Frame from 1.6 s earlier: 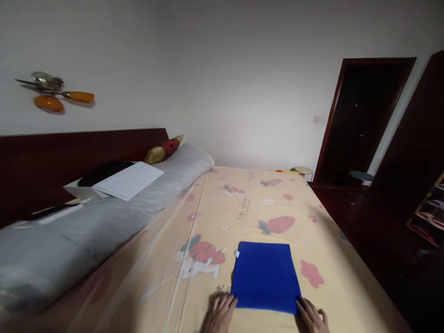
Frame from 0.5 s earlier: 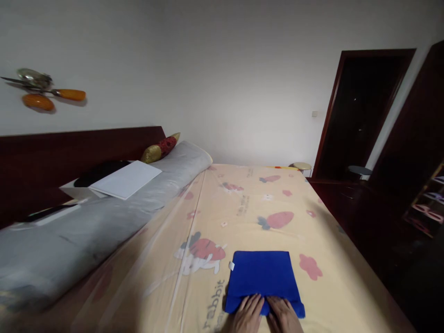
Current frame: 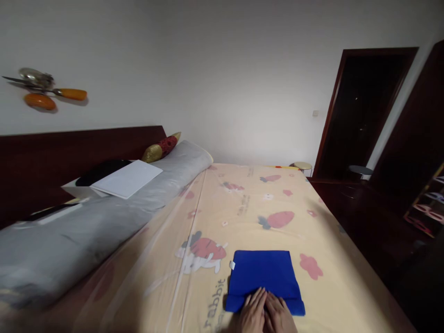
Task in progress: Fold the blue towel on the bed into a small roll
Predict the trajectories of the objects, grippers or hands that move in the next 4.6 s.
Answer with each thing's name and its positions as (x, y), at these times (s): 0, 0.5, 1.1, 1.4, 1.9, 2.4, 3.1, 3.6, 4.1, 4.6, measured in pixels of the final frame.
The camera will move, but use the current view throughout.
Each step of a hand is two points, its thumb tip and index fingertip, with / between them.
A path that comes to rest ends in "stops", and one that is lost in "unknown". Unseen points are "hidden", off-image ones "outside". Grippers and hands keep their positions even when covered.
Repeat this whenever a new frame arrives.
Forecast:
left hand: (255, 308)/(266, 292) (247, 303)/(256, 287) (235, 295)/(240, 280) (233, 314)/(243, 296) (236, 298)/(245, 288) (257, 307)/(263, 291) (258, 306)/(264, 292) (252, 300)/(259, 285) (234, 293)/(237, 279) (233, 310)/(242, 292)
right hand: (268, 312)/(263, 295) (277, 309)/(272, 290) (289, 300)/(284, 289) (295, 315)/(287, 301) (291, 300)/(287, 296) (272, 312)/(264, 296) (266, 308)/(261, 292) (271, 302)/(267, 288) (288, 298)/(284, 286) (290, 312)/(284, 299)

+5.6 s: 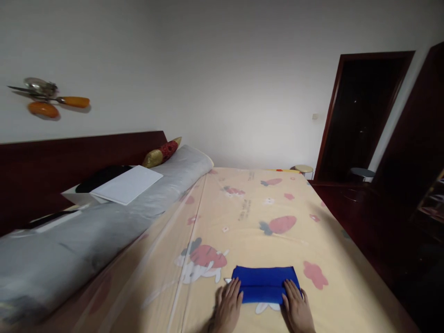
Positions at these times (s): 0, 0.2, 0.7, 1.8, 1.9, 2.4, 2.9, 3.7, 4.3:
left hand: (239, 294)/(242, 280) (244, 295)/(250, 281) (248, 293)/(249, 277) (250, 280)/(249, 264) stops
right hand: (284, 296)/(283, 282) (275, 300)/(274, 285) (285, 293)/(288, 279) unknown

